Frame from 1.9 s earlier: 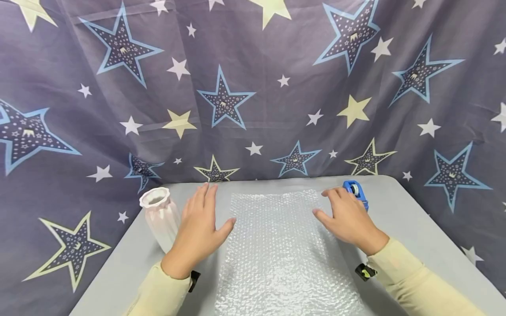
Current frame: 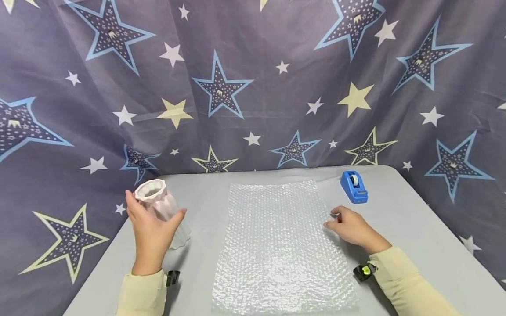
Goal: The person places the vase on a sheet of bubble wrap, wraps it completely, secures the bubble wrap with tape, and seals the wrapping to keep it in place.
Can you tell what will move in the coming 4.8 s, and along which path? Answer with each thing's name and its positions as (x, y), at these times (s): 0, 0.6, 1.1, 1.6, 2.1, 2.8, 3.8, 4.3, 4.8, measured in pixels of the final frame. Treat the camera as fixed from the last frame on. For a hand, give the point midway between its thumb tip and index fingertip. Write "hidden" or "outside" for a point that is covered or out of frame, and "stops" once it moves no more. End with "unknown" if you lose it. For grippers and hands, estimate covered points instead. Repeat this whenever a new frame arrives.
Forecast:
white and pink ribbed vase: (164, 213) (164, 213) (164, 213) (163, 213) (165, 212) (178, 190) (220, 193) (239, 205) (254, 211)
left hand: (153, 199) (157, 208) (161, 210) (162, 211) (163, 208) (177, 191) (216, 197) (232, 208) (245, 214)

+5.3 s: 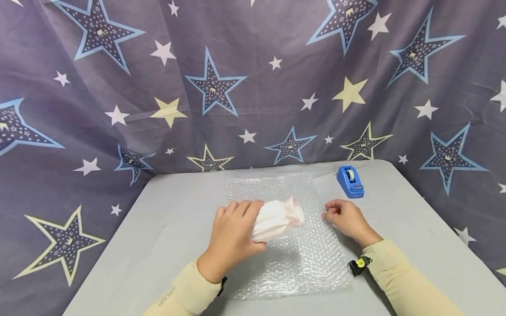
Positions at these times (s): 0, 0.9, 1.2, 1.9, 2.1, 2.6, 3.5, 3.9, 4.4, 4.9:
white and pink ribbed vase: (265, 222) (281, 246) (283, 252) (285, 259) (286, 260) (286, 261) (285, 261) (285, 260) (284, 260) (282, 257)
left hand: (256, 222) (274, 244) (277, 250) (280, 259) (281, 259) (280, 263) (275, 265) (273, 260) stops
right hand: (318, 210) (318, 210) (318, 210) (319, 210) (318, 210) (318, 210) (312, 209) (300, 215) (285, 242) (285, 260)

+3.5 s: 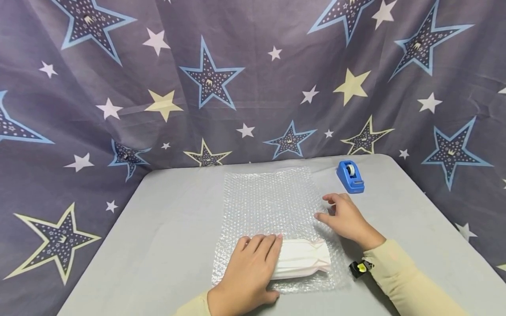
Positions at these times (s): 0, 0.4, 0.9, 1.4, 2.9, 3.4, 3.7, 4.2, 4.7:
white and pink ribbed vase: (285, 259) (285, 259) (283, 259) (281, 256) (281, 252) stops
left hand: (274, 264) (272, 259) (268, 260) (268, 260) (269, 252) (269, 251) (269, 257) (267, 255) (265, 249)
right hand: (312, 205) (299, 213) (285, 241) (284, 259) (282, 252) (281, 250) (281, 248) (281, 246) (280, 244)

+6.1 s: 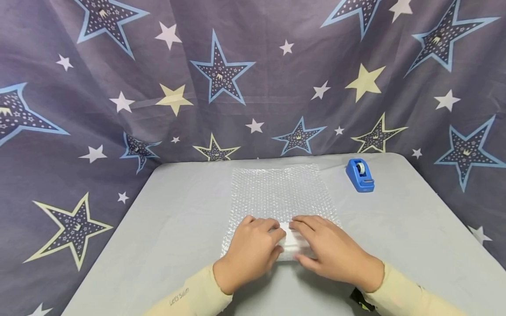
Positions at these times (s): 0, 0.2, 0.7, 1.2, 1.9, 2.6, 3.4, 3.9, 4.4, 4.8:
white and pink ribbed vase: (287, 241) (287, 240) (286, 239) (285, 237) (286, 235) (286, 235) (285, 233) stops
left hand: (276, 241) (275, 240) (276, 234) (276, 231) (276, 230) (272, 243) (274, 235) stops
right hand: (285, 238) (286, 239) (290, 246) (290, 245) (294, 244) stops

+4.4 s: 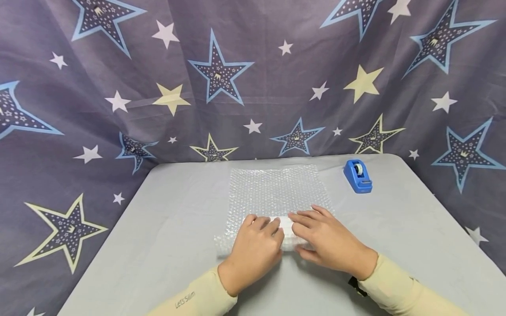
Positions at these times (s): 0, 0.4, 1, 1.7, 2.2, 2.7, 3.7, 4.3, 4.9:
white and pink ribbed vase: (285, 233) (285, 232) (284, 230) (285, 228) (284, 225) (283, 224) (282, 221) stops
left hand: (273, 237) (272, 237) (270, 234) (272, 230) (271, 228) (272, 227) (272, 221) (271, 217) (267, 214)
right hand: (293, 243) (292, 243) (290, 238) (290, 235) (288, 230) (288, 229) (289, 225) (287, 222) (288, 221)

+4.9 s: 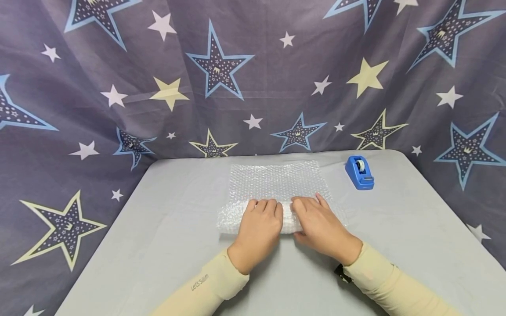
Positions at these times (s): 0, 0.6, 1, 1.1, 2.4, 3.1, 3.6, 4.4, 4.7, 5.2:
white and pink ribbed vase: (284, 217) (285, 217) (285, 216) (285, 216) (286, 228) (286, 231) (286, 228) stops
clear bubble wrap sheet: (280, 200) (280, 200) (280, 200) (280, 199) (281, 210) stops
left hand: (267, 212) (268, 209) (268, 207) (267, 208) (268, 228) stops
right hand: (288, 219) (289, 216) (289, 214) (289, 214) (292, 225) stops

